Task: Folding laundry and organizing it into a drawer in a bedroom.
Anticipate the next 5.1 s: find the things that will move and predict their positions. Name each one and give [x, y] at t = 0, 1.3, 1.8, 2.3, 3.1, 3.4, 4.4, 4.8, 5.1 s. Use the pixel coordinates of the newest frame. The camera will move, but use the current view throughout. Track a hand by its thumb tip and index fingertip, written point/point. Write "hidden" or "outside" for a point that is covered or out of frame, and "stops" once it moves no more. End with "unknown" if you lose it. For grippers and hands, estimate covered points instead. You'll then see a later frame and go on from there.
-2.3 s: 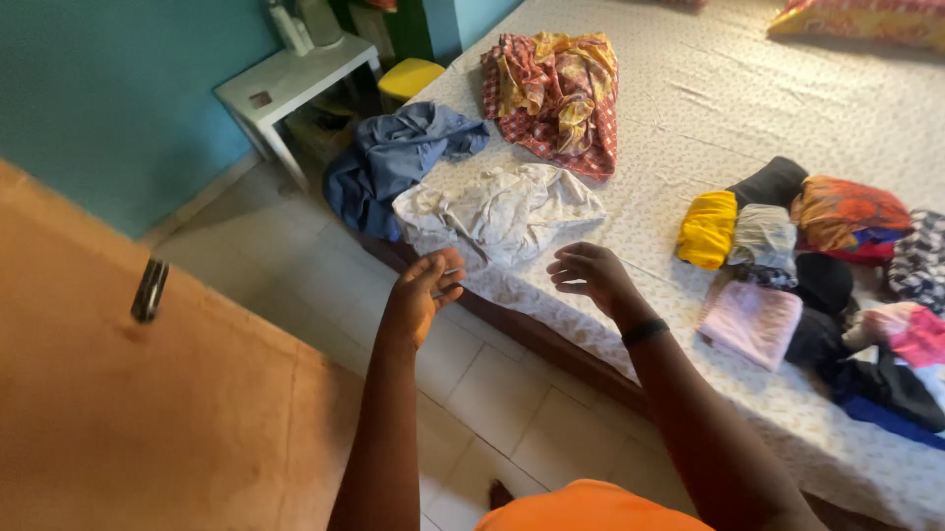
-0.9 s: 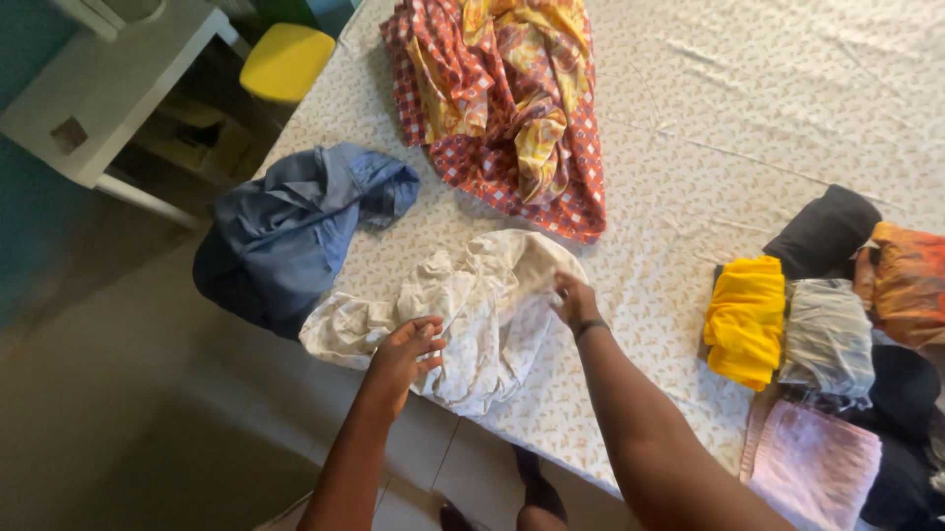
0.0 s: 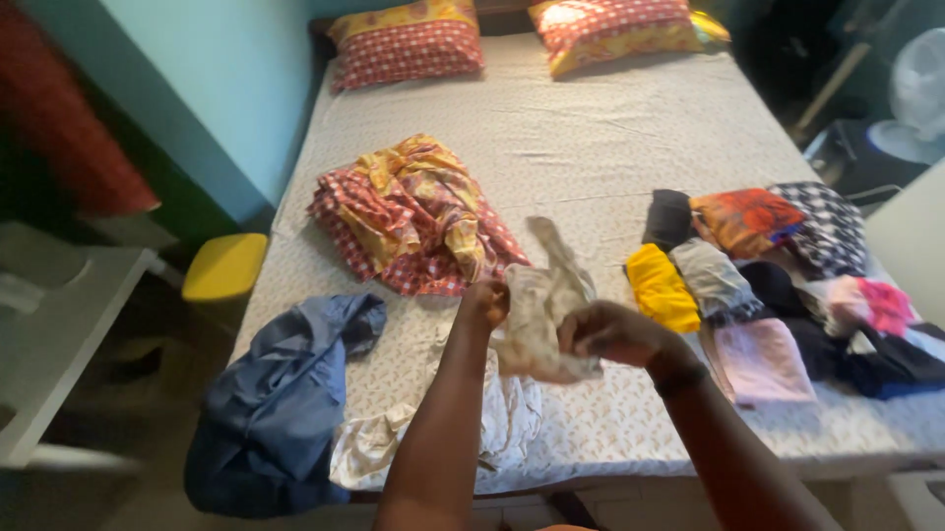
cream floral pillowcase: [546, 317] [488, 347] [546, 324] [608, 280] [609, 325] [587, 323] [573, 321] [563, 316] [546, 311]
left hand: [502, 278]/[505, 271] [493, 272]/[511, 259] [434, 382]/[435, 388] [502, 288]/[520, 286] [444, 286]/[452, 297] [432, 273]/[446, 290] [420, 257]/[425, 263] [406, 263]/[405, 272] [376, 247]/[389, 250]
right hand: [583, 349]/[569, 347] [636, 288]/[629, 293] [590, 227]/[579, 226] [716, 160]/[689, 163] [740, 228]/[731, 249] [754, 246]/[752, 259] [759, 252]/[761, 260] [746, 249]/[754, 244] [740, 237]/[748, 229]

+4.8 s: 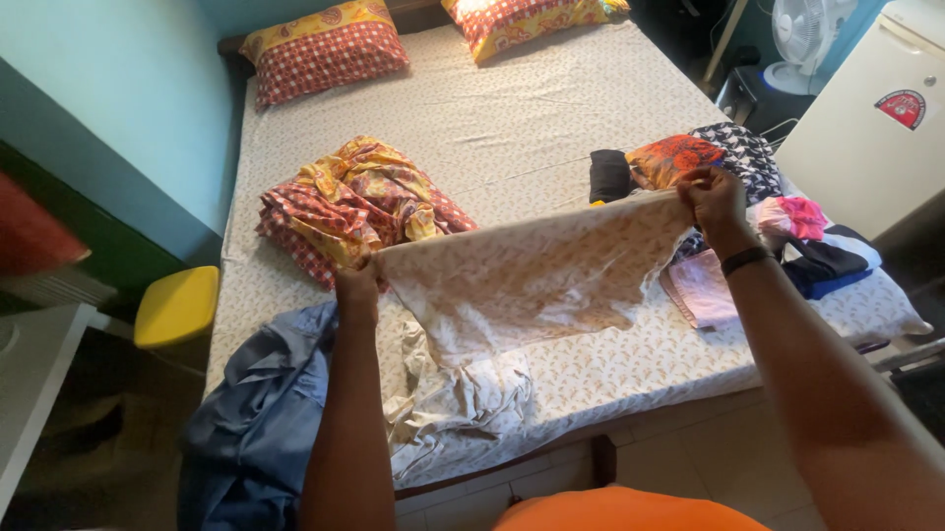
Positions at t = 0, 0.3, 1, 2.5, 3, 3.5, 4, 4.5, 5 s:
cream floral pillowcase: [534, 273] [519, 270] [543, 280] [486, 280] [538, 281] [642, 367] [794, 437] [898, 519] [854, 499]
left hand: [380, 254]/[380, 263] [349, 243]/[363, 243] [385, 301]/[372, 292] [439, 229]/[454, 212] [443, 243]/[447, 229] [755, 364]/[747, 354] [751, 363]/[778, 363] [793, 386]/[794, 399] [759, 375]/[765, 379]
right hand: [677, 184]/[683, 179] [670, 175]/[675, 166] [646, 178]/[652, 168] [531, 349]/[531, 289] [620, 264]/[618, 248] [770, 352]/[758, 355] outside/[928, 428] outside outside/[935, 460]

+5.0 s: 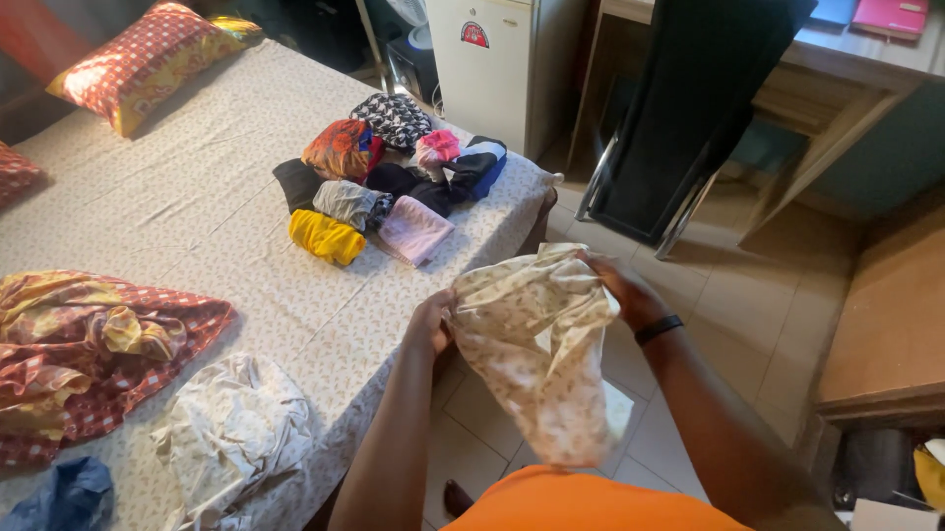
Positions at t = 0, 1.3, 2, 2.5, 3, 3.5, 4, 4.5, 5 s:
cream floral pillowcase: [539, 336] [510, 321] [537, 297] [485, 299] [510, 303] [540, 265] [481, 320] [527, 329] [565, 301]
left hand: [450, 289]/[464, 288] [411, 259]/[415, 263] [403, 335]/[421, 330] [458, 234]/[477, 236] [385, 249]/[375, 252] [439, 306]/[439, 301] [456, 250]/[479, 251] [463, 263]/[443, 238] [477, 237]/[495, 245]
right hand: [563, 281]/[557, 279] [553, 259]/[544, 261] [670, 222]/[647, 213] [528, 297]/[530, 247] [555, 231]/[537, 231] [637, 186]/[618, 184] [528, 279]/[534, 248] [526, 265]/[525, 256] [602, 205]/[616, 195]

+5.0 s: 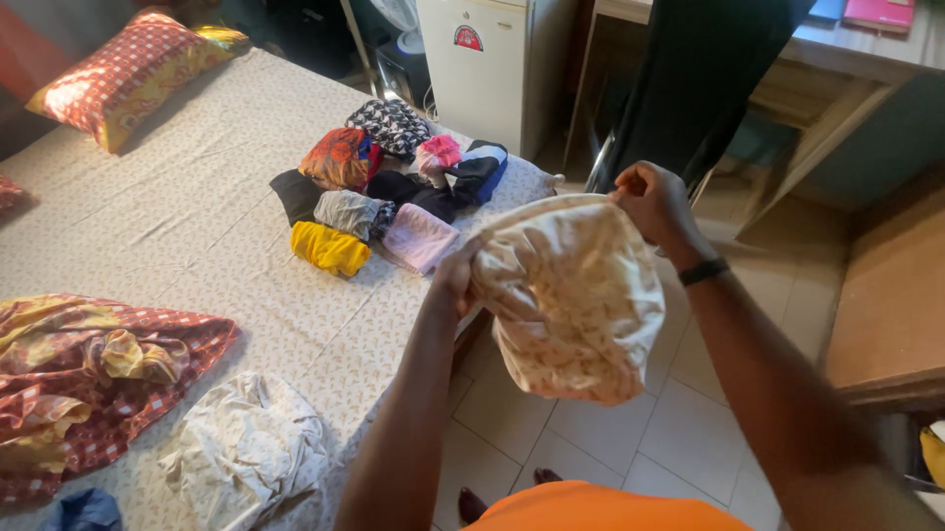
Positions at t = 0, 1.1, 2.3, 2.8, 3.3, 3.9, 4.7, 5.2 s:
cream floral pillowcase: [573, 298] [519, 306] [531, 311] [539, 358] [494, 336] [514, 337] [522, 351] [515, 343]
left hand: [481, 237]/[499, 245] [447, 303]/[445, 288] [465, 308]/[438, 292] [479, 260]/[486, 269] [445, 260]/[473, 255] [475, 277]/[480, 279] [466, 276]/[482, 274] [479, 265]/[473, 264]
right hand: [606, 200]/[619, 189] [572, 211]/[561, 218] [573, 217]/[573, 213] [578, 222]/[577, 222] [558, 249]/[559, 247] [518, 259]/[505, 266] [521, 282]/[523, 279] [531, 258]/[534, 259]

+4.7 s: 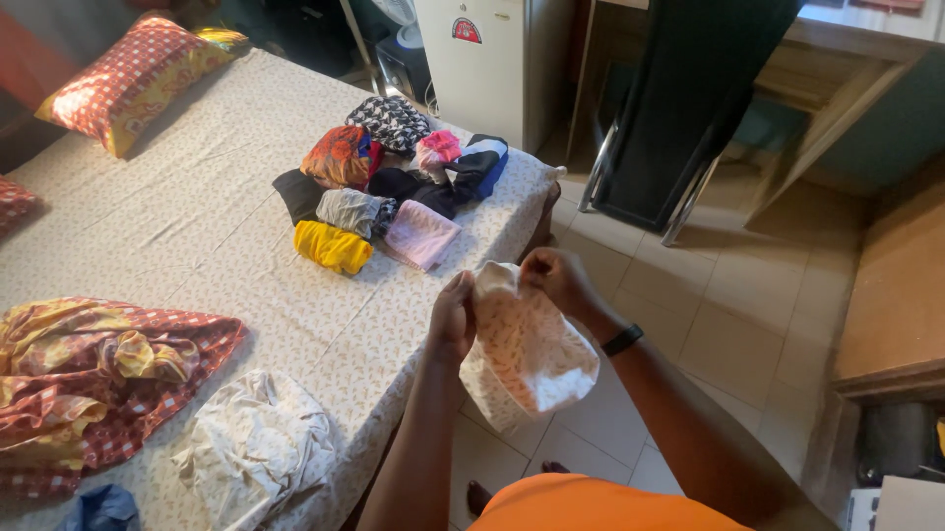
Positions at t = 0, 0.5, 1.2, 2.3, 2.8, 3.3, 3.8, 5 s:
cream floral pillowcase: [524, 347] [517, 339] [495, 323] [501, 338] [487, 333] [555, 337] [547, 354] [587, 291]
left hand: [467, 273]/[483, 270] [479, 261]/[473, 260] [386, 231]/[392, 229] [445, 258]/[457, 251] [421, 278]/[416, 277] [505, 279]/[502, 278] [488, 265]/[504, 267] [483, 317]/[475, 305]
right hand: [523, 277]/[524, 275] [532, 253]/[535, 254] [539, 228]/[538, 240] [518, 294]/[527, 297] [527, 262]/[530, 263] [537, 249]/[539, 262] [539, 254]/[545, 251] [682, 158]/[686, 157]

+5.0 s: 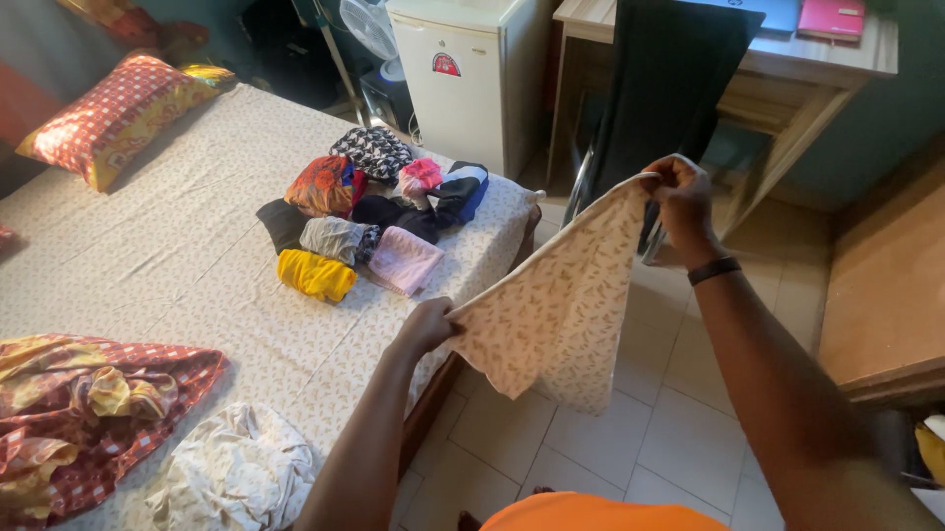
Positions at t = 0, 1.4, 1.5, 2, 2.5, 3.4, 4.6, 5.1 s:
cream floral pillowcase: [564, 302] [525, 292] [527, 295] [524, 300] [494, 326] [544, 299] [520, 316] [507, 309]
left hand: [465, 332]/[457, 321] [360, 247]/[366, 249] [376, 249]/[381, 255] [388, 259]/[393, 258] [298, 275]/[309, 273] [513, 228]/[515, 228] [431, 247]/[429, 236] [441, 233]/[445, 233]
right hand: [644, 174]/[647, 173] [672, 204]/[673, 203] [648, 204]/[655, 205] [652, 218]/[651, 214] [741, 238]/[735, 232] [539, 230]/[542, 223] [585, 226]/[583, 226] [556, 253]/[574, 229]

